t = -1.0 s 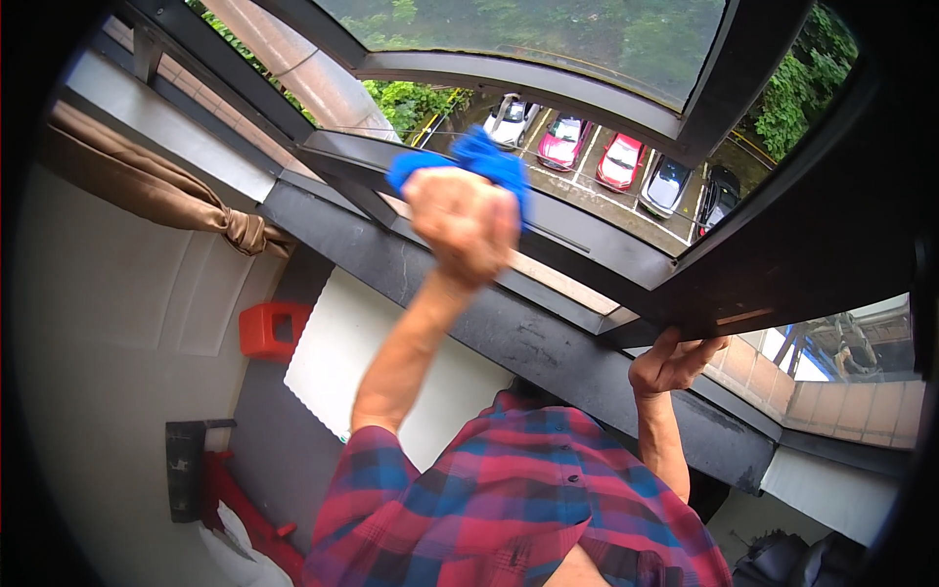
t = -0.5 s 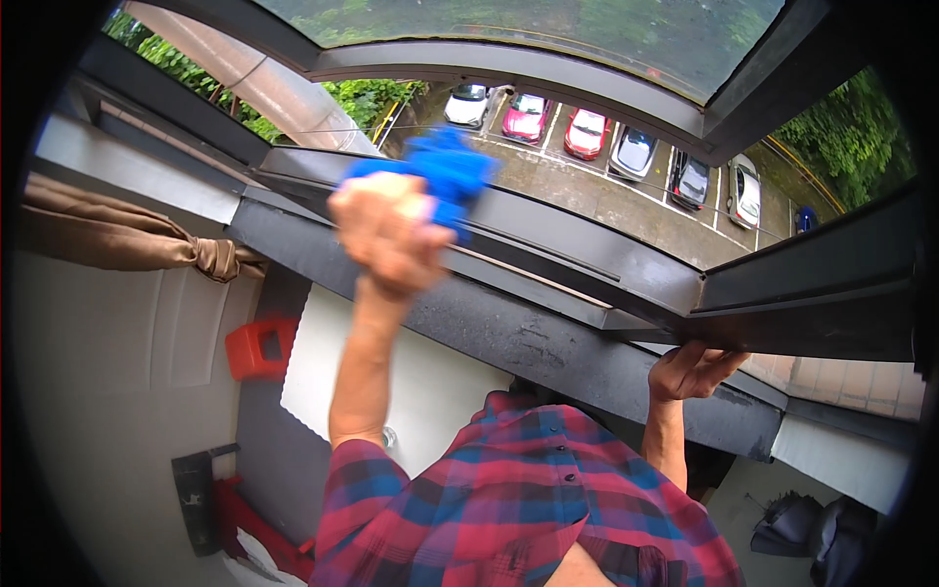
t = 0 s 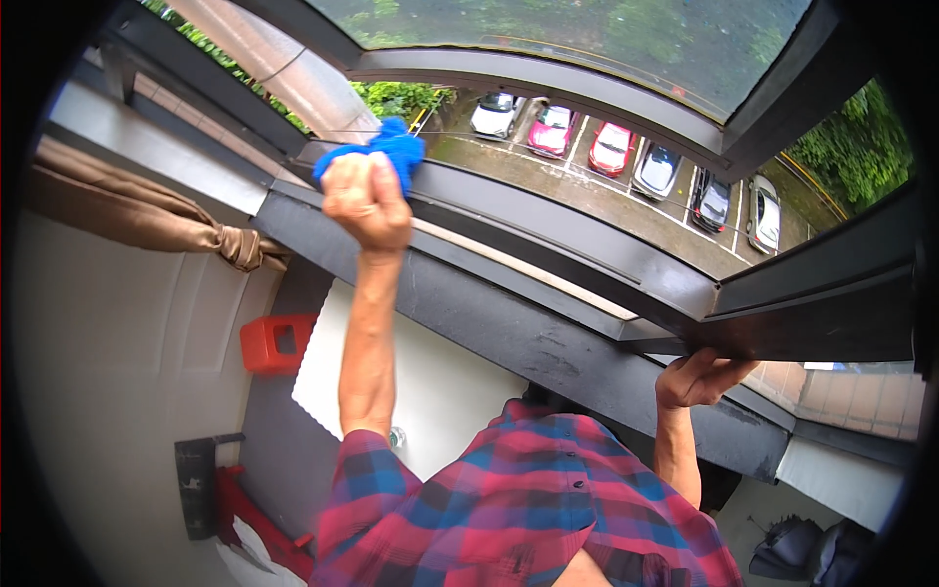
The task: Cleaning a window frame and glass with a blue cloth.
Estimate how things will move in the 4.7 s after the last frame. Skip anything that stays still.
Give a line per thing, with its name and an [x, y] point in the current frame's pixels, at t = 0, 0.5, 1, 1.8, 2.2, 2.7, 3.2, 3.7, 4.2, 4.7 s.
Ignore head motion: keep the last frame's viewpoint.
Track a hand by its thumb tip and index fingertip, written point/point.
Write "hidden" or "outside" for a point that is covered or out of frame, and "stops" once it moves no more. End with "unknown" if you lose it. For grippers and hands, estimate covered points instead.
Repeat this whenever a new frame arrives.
blue cloth: [381, 151] [484, 181] [333, 140] [380, 234] [430, 261] [417, 276] [289, 233] [404, 163] [309, 152] [319, 148]
left hand: [375, 154]/[377, 170] [526, 207]/[510, 219] [323, 146]/[322, 160] [282, 247]/[348, 224] [346, 241]/[404, 243] [344, 254]/[396, 258] [231, 259]/[269, 237] [428, 187]/[414, 192] [321, 165]/[323, 170] [332, 162]/[337, 174]
right hand: [711, 351]/[760, 350] [716, 353]/[758, 361] [717, 346]/[757, 350] [587, 249]/[585, 231] [571, 231]/[583, 227] [630, 253]/[636, 249] [668, 308]/[661, 282] [621, 292]/[652, 272] [625, 290]/[650, 270] [621, 284]/[645, 264]

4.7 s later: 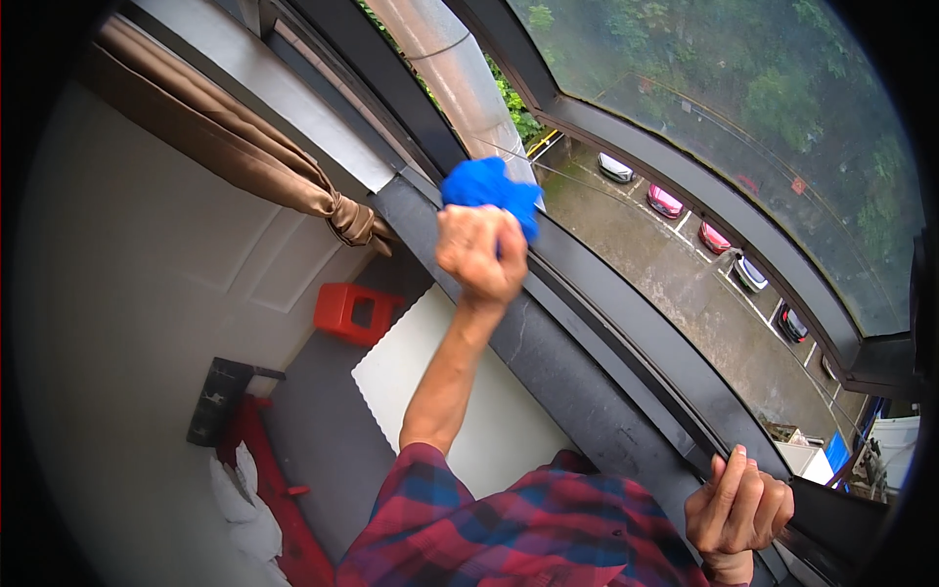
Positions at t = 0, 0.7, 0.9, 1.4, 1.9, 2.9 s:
blue cloth: [491, 191] outside [348, 34] outside [413, 131] [463, 242]
left hand: [502, 214]/[502, 226] outside [397, 36]/[371, 37] outside [448, 123]/[429, 123] [418, 201]/[431, 200]

